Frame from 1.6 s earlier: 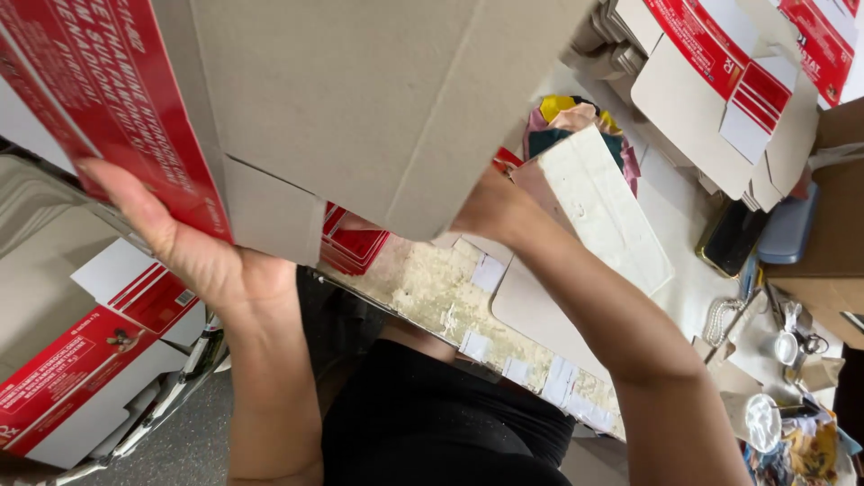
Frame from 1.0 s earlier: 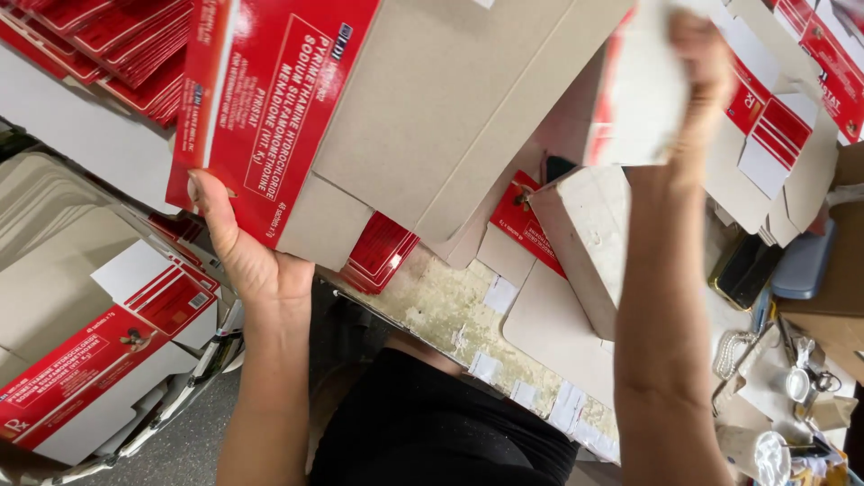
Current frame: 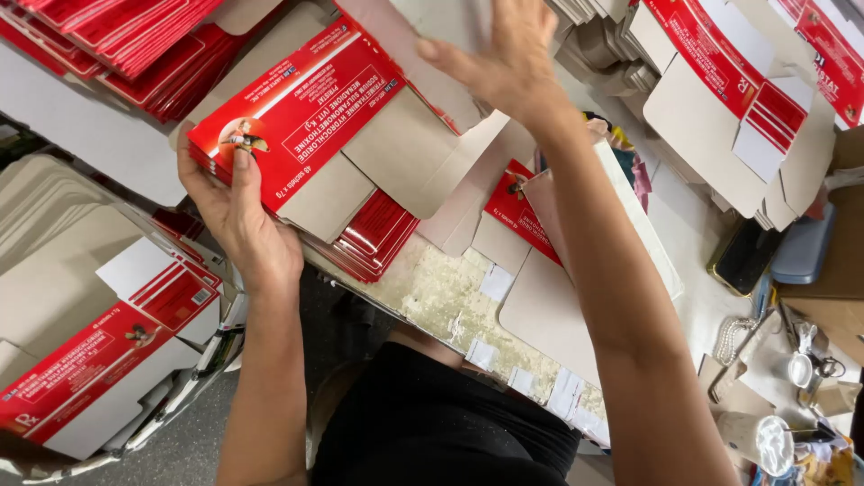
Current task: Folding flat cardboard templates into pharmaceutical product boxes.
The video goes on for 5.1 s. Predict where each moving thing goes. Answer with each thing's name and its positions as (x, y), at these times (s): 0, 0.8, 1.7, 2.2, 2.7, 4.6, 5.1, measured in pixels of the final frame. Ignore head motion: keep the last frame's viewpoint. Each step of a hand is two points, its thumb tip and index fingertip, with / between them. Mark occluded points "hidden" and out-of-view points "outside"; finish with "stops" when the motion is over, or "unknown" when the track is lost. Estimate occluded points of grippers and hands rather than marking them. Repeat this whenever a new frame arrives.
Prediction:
stack of folded red cartons: (337, 135) (339, 140) (371, 125) stops
white weight block: (614, 223) (606, 188) (376, 112) stops
pink, teal and yellow cloth bundle: (621, 151) hidden (655, 160) (705, 176) stops
red and white carton: (540, 263) (540, 263) (540, 263) (561, 260) (543, 354) (555, 353) (560, 345)
left hand: (235, 158)/(190, 131) (255, 146)/(197, 109) (231, 155)/(235, 151) (609, 228)/(637, 208) (610, 342)/(632, 300) (611, 330)/(622, 290) (609, 334)/(625, 294)
right hand: (453, 79)/outside (590, 236)/(694, 111) (598, 187)/(647, 134) (741, 168)/(760, 153) (746, 181)/(766, 166) unknown

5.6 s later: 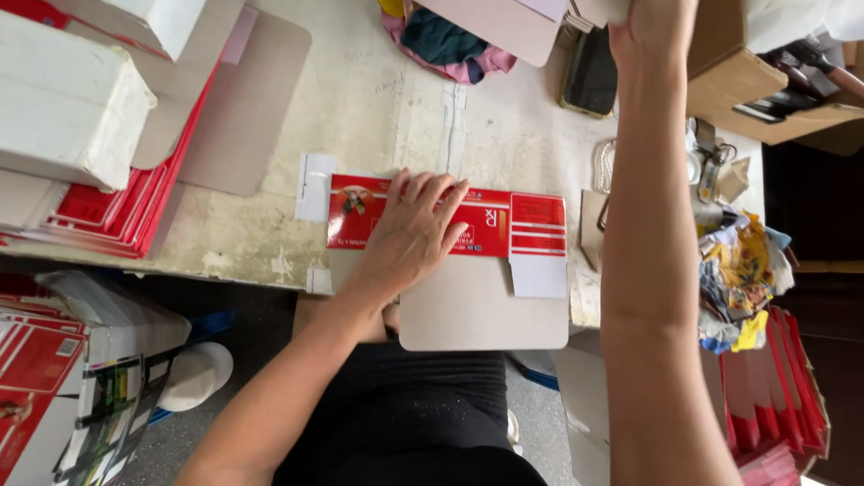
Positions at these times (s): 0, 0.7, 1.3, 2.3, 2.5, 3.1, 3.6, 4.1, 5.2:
red and white carton: (452, 257) (441, 351) stops
red and white carton: hidden (419, 287) (447, 282) (460, 294) (472, 288) (461, 292) (460, 290) (460, 294) (446, 291)
plastic cup of white glue: (675, 255) (675, 255) (675, 255) (675, 255) (675, 255) (676, 272) (679, 237) stops
left hand: (467, 230)/(463, 185) (383, 242)/(399, 209) (370, 255)/(374, 208) (399, 276)/(387, 211) (415, 290)/(376, 222) (412, 287)/(382, 214) (409, 283)/(386, 216) (405, 280)/(383, 211) (407, 274)/(371, 247)

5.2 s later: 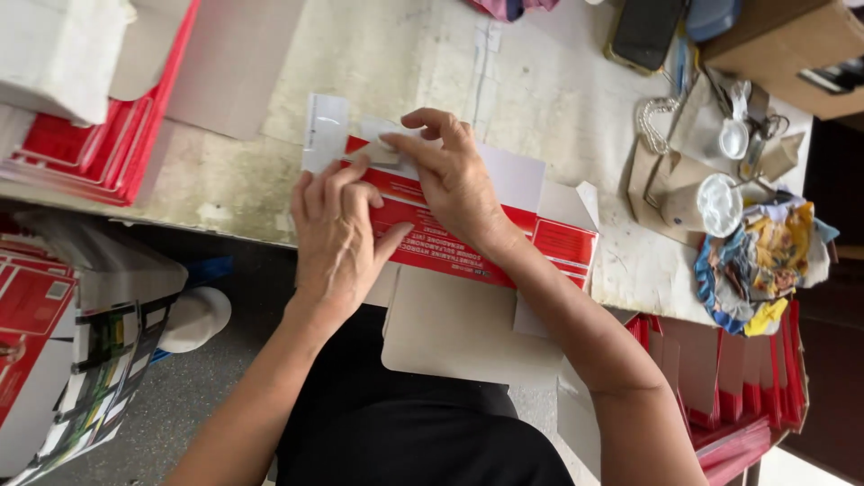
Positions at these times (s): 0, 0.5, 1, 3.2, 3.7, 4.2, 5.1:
red and white carton: (452, 250) (448, 246) (463, 256) (446, 221) (447, 223) (438, 227) (370, 325)
left hand: (410, 227)/(371, 195) (440, 195)/(463, 146) (487, 196)/(477, 186) (491, 187)/(485, 128) (490, 188)/(484, 128) (485, 185)/(489, 137) (331, 149)/(393, 120)
right hand: (424, 163)/(389, 137) (547, 210)/(612, 162) (524, 264)/(593, 152) unknown

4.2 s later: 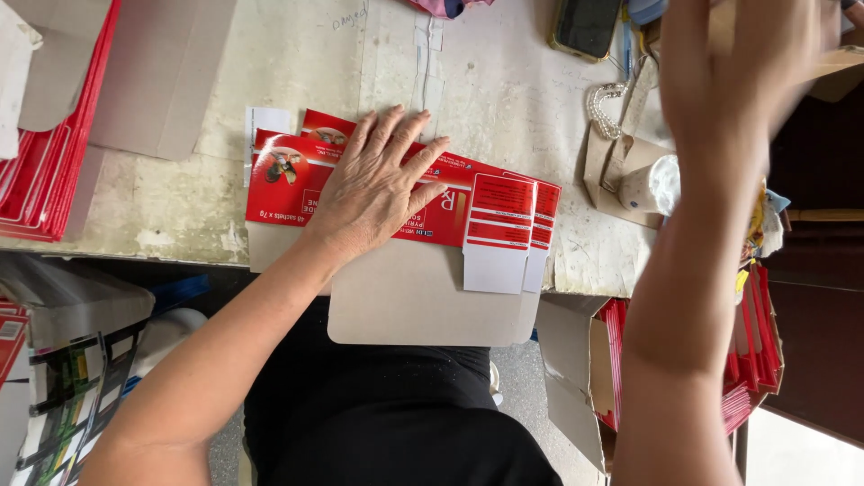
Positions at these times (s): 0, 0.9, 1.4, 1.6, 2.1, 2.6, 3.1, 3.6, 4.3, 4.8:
red and white carton: (402, 236) (344, 342) stops
red and white carton: hidden (408, 261) (475, 261) (469, 273) (461, 274) (420, 244) (427, 249) (427, 251) (421, 255) (409, 251)
left hand: (445, 189)/(445, 141) (273, 173)/(338, 135) (388, 215)/(379, 174) (398, 218)/(389, 249) (328, 198)/(347, 226) (330, 180)/(270, 98) (405, 263)/(339, 165) (402, 266)/(346, 171) (404, 258)/(342, 208) (403, 255)/(359, 197)

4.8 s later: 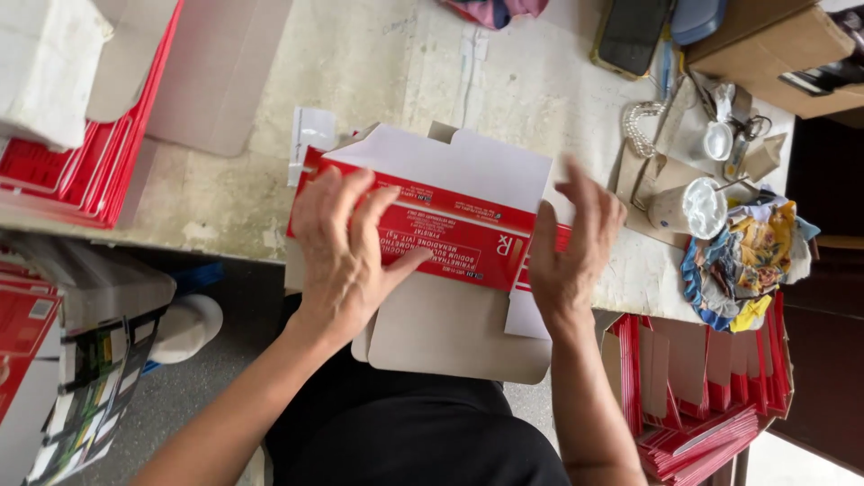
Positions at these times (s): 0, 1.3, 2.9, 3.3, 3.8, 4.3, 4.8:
red and white carton: (439, 250) (474, 292) (445, 259) (430, 368) stops
red and white carton: hidden hidden hidden (442, 219) (443, 237) (459, 266) (471, 283)
left hand: (430, 254)/(395, 193) (528, 276)/(504, 266) (472, 205)/(466, 158) (418, 243)/(417, 236) (332, 172)/(369, 158) (359, 192)/(369, 118) (353, 223)/(351, 253)
right hand: (537, 211)/(549, 164) (506, 221)/(516, 117) (614, 4)/outside (552, 268)/(605, 193) (473, 244)/(574, 154) (592, 194)/(656, 122) (619, 215)/(631, 177)

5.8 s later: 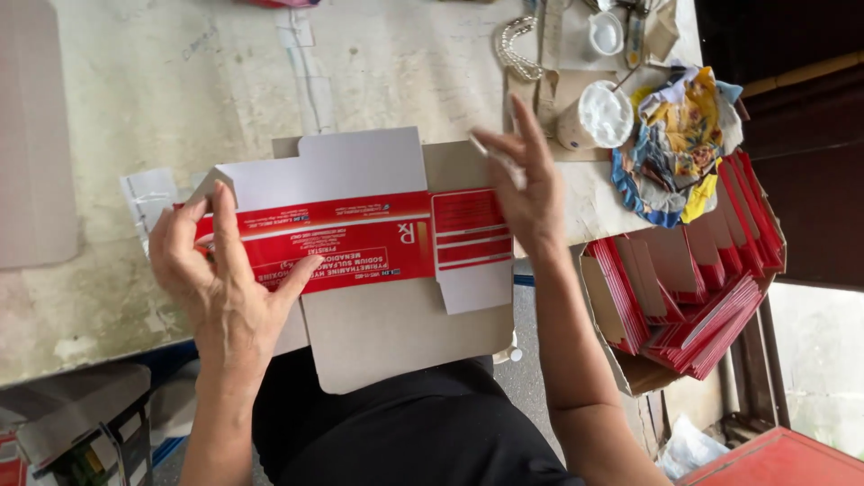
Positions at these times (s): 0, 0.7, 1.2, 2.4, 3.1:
red and white carton: (358, 254) (363, 255) (361, 255) (351, 263) (354, 303)
left hand: (325, 270)/(223, 201) (321, 276)/(233, 203) (322, 269)/(217, 223) (317, 178)/(317, 106) (405, 306)/(379, 301)
right hand: (483, 164)/(520, 99) (505, 153)/(484, 130) (508, 159)/(498, 148) (455, 177)/(533, 108) (370, 227)/(315, 85)

